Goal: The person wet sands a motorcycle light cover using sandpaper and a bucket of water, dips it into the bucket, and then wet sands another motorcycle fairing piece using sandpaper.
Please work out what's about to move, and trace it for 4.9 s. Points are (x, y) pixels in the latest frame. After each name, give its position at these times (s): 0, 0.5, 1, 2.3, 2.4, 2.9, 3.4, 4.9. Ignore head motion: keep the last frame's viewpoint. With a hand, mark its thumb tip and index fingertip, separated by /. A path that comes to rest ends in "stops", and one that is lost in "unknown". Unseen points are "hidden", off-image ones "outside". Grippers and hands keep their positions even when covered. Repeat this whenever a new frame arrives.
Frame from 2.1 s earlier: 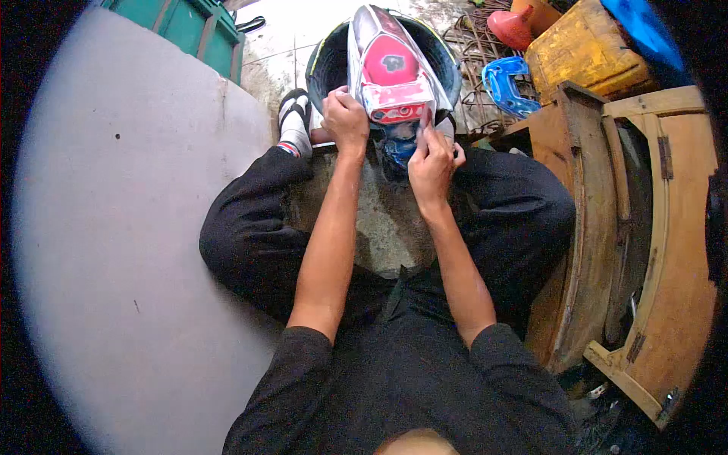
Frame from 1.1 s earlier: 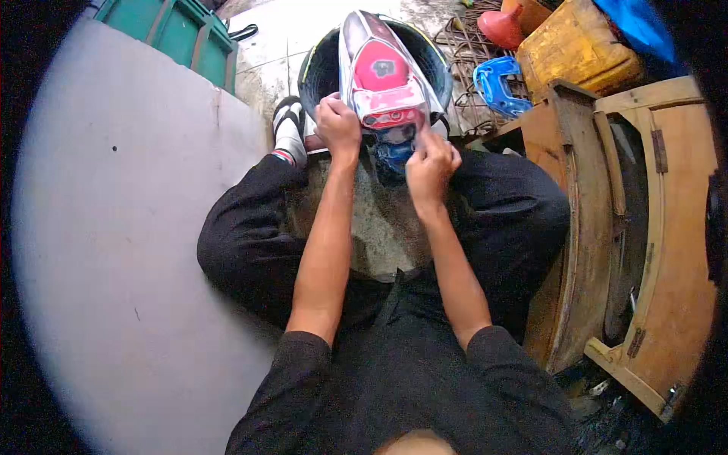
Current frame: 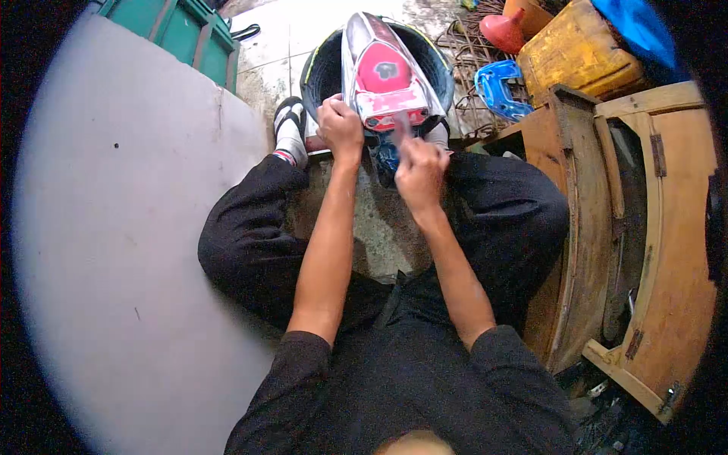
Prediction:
small piece of sandpaper: (402, 123) (417, 122) (420, 120) (411, 121) (405, 125) (398, 125) (408, 120) (415, 117)

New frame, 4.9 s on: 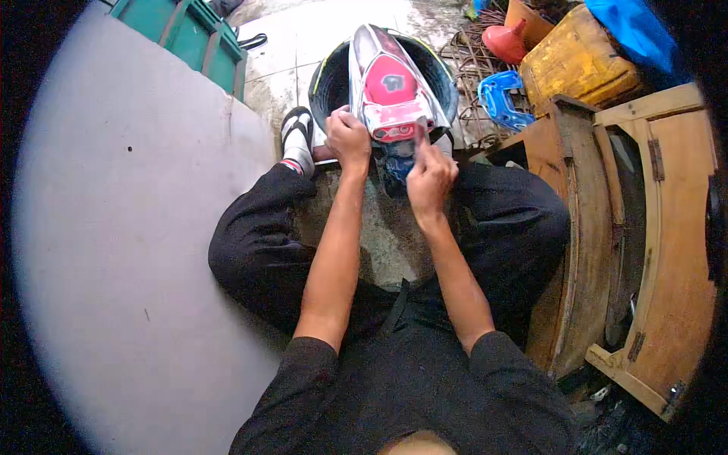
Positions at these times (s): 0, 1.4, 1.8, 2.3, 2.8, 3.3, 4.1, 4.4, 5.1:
small piece of sandpaper: (421, 129) (408, 129) (375, 135) (368, 142) (401, 132) (407, 129) (412, 130) (404, 136) (387, 140)
right hand: (414, 158)/(409, 141) (407, 158)/(403, 144) (388, 163)/(381, 149) (384, 167)/(372, 149) (404, 160)/(400, 146) (416, 156)/(411, 142) (419, 159)/(413, 143) (409, 163)/(401, 148) (400, 166)/(392, 149)

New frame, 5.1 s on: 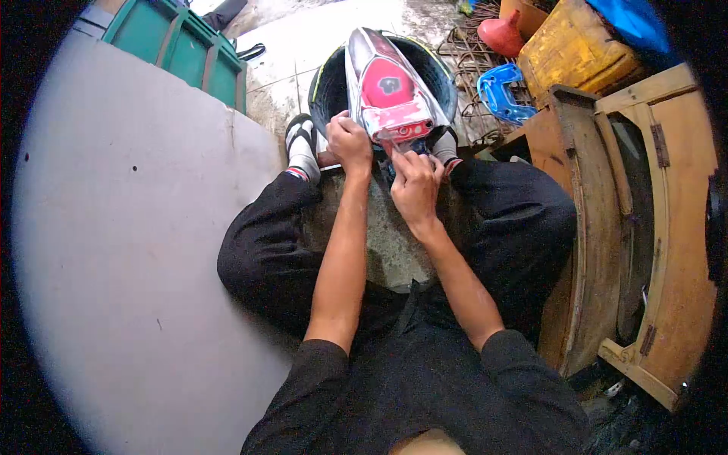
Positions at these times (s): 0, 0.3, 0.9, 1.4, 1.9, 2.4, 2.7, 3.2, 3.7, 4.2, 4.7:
small piece of sandpaper: (387, 143) (397, 137) (394, 136) (392, 135) (385, 141) (388, 138) (386, 144) (383, 148) (378, 152) (405, 130) (405, 131)
right hand: (401, 168)/(393, 152) (404, 167)/(398, 151) (403, 163)/(397, 149) (403, 163)/(395, 149) (399, 166)/(390, 151) (405, 163)/(397, 149) (404, 167)/(396, 151) (402, 171)/(392, 152) (399, 176)/(387, 165) (412, 164)/(405, 143) (416, 161)/(408, 139)

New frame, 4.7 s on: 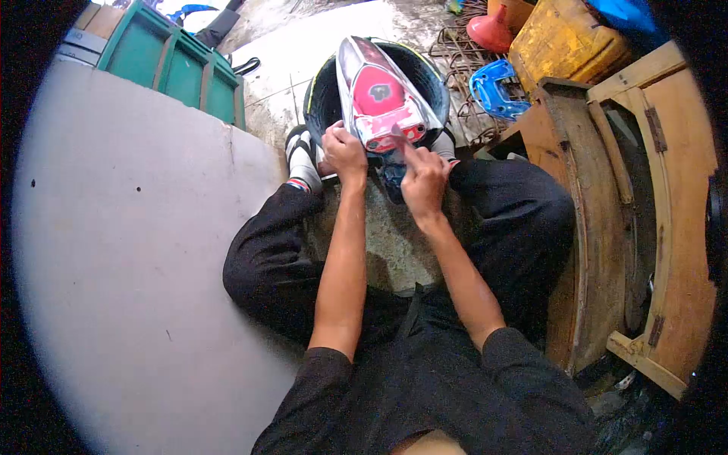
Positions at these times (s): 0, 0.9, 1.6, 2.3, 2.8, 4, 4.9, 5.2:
small piece of sandpaper: (398, 136) (413, 138) (412, 138) (415, 138) (410, 129) (378, 147) (412, 140) (404, 144)
right hand: (411, 166)/(401, 145) (420, 159)/(417, 148) (418, 159)/(411, 145) (418, 160)/(413, 144) (413, 159)/(411, 128) (394, 179)/(383, 144) (417, 171)/(415, 134) (408, 175)/(401, 144)

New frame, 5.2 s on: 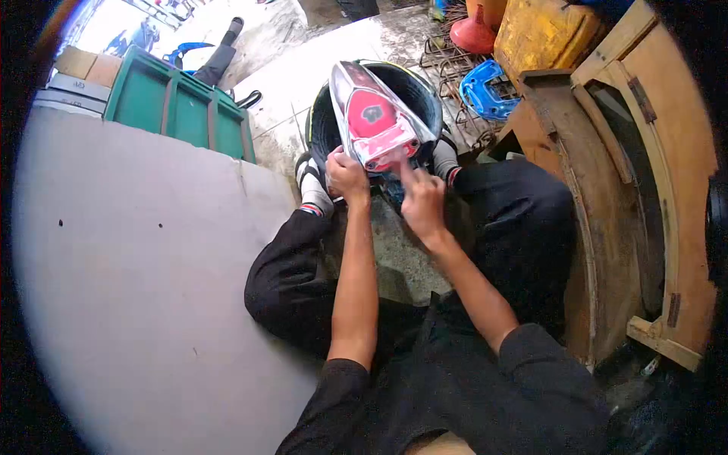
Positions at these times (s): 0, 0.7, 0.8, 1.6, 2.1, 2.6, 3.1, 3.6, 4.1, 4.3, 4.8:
small piece of sandpaper: (399, 160) (410, 152) (409, 151) (382, 164) (405, 146) (423, 128) (427, 143) (430, 137) (426, 126) (431, 142) (434, 140)
right hand: (408, 189)/(397, 161) (418, 180)/(409, 148) (416, 179)/(406, 149) (403, 191)/(385, 163) (418, 177)/(405, 147) (440, 154)/(425, 129) (442, 162)/(426, 135) (444, 160)/(430, 134) (445, 146)/(429, 124) (446, 163)/(431, 138) (449, 161)/(432, 135)

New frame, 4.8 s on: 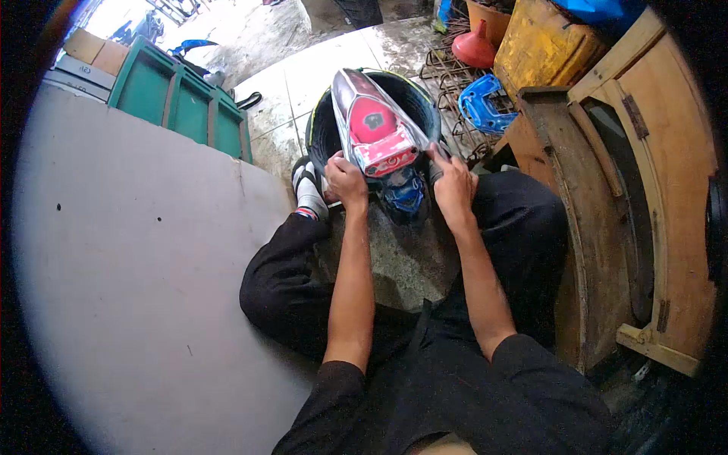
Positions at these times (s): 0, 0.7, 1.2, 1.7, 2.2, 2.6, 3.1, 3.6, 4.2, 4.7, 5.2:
small piece of sandpaper: (432, 150) (425, 141) (429, 150) (425, 147) (422, 132) (422, 139) (425, 141) (430, 149) (419, 132) (433, 142) (432, 145)
right hand: (446, 171)/(431, 145) (443, 162)/(426, 141) (441, 168)/(427, 149) (440, 168)/(425, 143) (435, 151)/(422, 136) (436, 159)/(422, 137) (440, 160)/(425, 137) (443, 171)/(429, 145) (432, 152)/(422, 140) (443, 163)/(435, 147) (443, 169)/(430, 141)

